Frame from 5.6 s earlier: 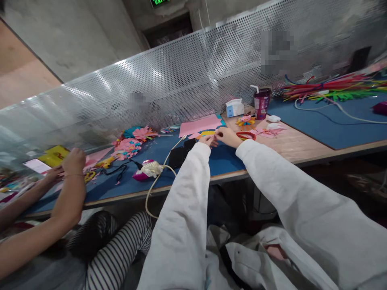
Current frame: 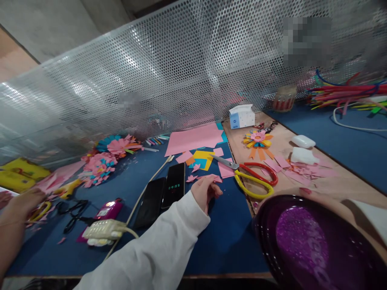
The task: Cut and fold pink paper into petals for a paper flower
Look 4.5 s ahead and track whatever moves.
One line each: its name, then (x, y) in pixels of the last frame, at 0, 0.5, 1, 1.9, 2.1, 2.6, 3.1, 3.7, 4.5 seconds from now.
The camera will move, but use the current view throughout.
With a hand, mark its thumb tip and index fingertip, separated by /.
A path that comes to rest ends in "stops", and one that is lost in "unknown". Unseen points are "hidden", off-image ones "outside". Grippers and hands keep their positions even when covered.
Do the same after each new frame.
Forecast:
red and yellow scissors: (247, 173) (247, 173) (247, 173) (247, 173) (247, 173) (247, 173) (247, 173) (247, 173) (235, 164)
folded pink paper petal: (216, 179) (217, 178) (217, 178) (222, 182) (224, 184) (229, 189) (235, 196) (232, 198) (207, 173)
left hand: (214, 175)/(218, 184) (216, 174)/(218, 184) (215, 175)/(220, 183) (223, 178)/(228, 184) (228, 180)/(230, 189) (233, 187)/(232, 196) (239, 196)/(238, 206) (238, 198)/(236, 207) (219, 188)/(217, 183)

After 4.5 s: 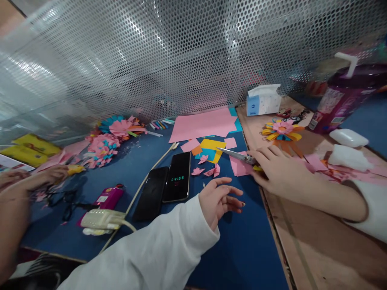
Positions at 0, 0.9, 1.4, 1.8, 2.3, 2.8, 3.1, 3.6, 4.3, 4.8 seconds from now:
red and yellow scissors: (251, 160) (277, 150) stops
small pink paper square: (240, 164) (241, 164) (235, 167) (231, 184) (232, 178) (230, 183) (231, 187) (232, 193) stops
left hand: (230, 187)/(228, 180) (242, 193)/(240, 190) (231, 179)/(237, 182) (234, 181)/(237, 181) (237, 183)/(239, 179) (244, 190)/(235, 177) (240, 185)/(238, 185) (251, 201)/(241, 191) (249, 202)/(240, 195) (245, 191)/(241, 192)
right hand: (254, 168)/(247, 157) (246, 172)/(244, 165) (253, 173)/(238, 171) (250, 197)/(243, 195) (245, 182)/(243, 186) (245, 188)/(245, 193) (245, 191)/(245, 196) (243, 189)/(244, 194) (242, 191)/(240, 191) (241, 189)/(239, 189)

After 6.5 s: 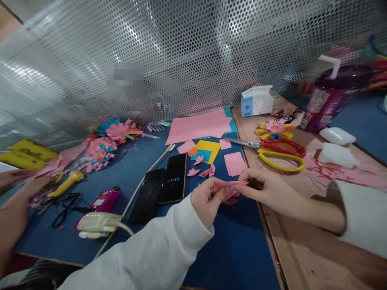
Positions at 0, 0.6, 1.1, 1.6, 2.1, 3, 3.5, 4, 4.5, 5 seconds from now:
small pink paper square: (229, 188) (227, 186) (228, 186) (230, 193) (232, 201) (236, 202) (236, 201) (235, 198) stops
left hand: (232, 187)/(232, 186) (231, 186)/(230, 185) (230, 183)/(228, 186) (235, 190)/(230, 193) (238, 193)/(233, 200) (233, 192)/(233, 196) (232, 192)/(231, 194) (233, 189)/(230, 192) stops
right hand: (234, 187)/(238, 192) (236, 182)/(240, 190) (244, 169)/(244, 185) (237, 187)/(243, 192) (235, 195)/(247, 198) (231, 210)/(247, 231) (232, 215)/(249, 234) (231, 216)/(244, 227) (231, 206)/(244, 226) (234, 191)/(244, 205)

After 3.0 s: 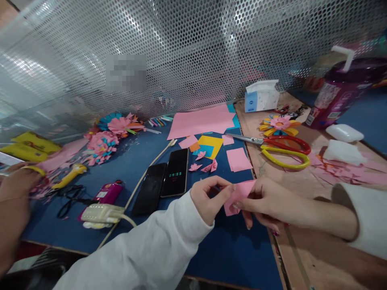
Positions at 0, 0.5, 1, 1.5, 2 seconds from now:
right hand: (233, 204)/(249, 225) (234, 209)/(250, 228) (233, 210)/(246, 221) (233, 200)/(245, 220) (236, 186)/(246, 200)

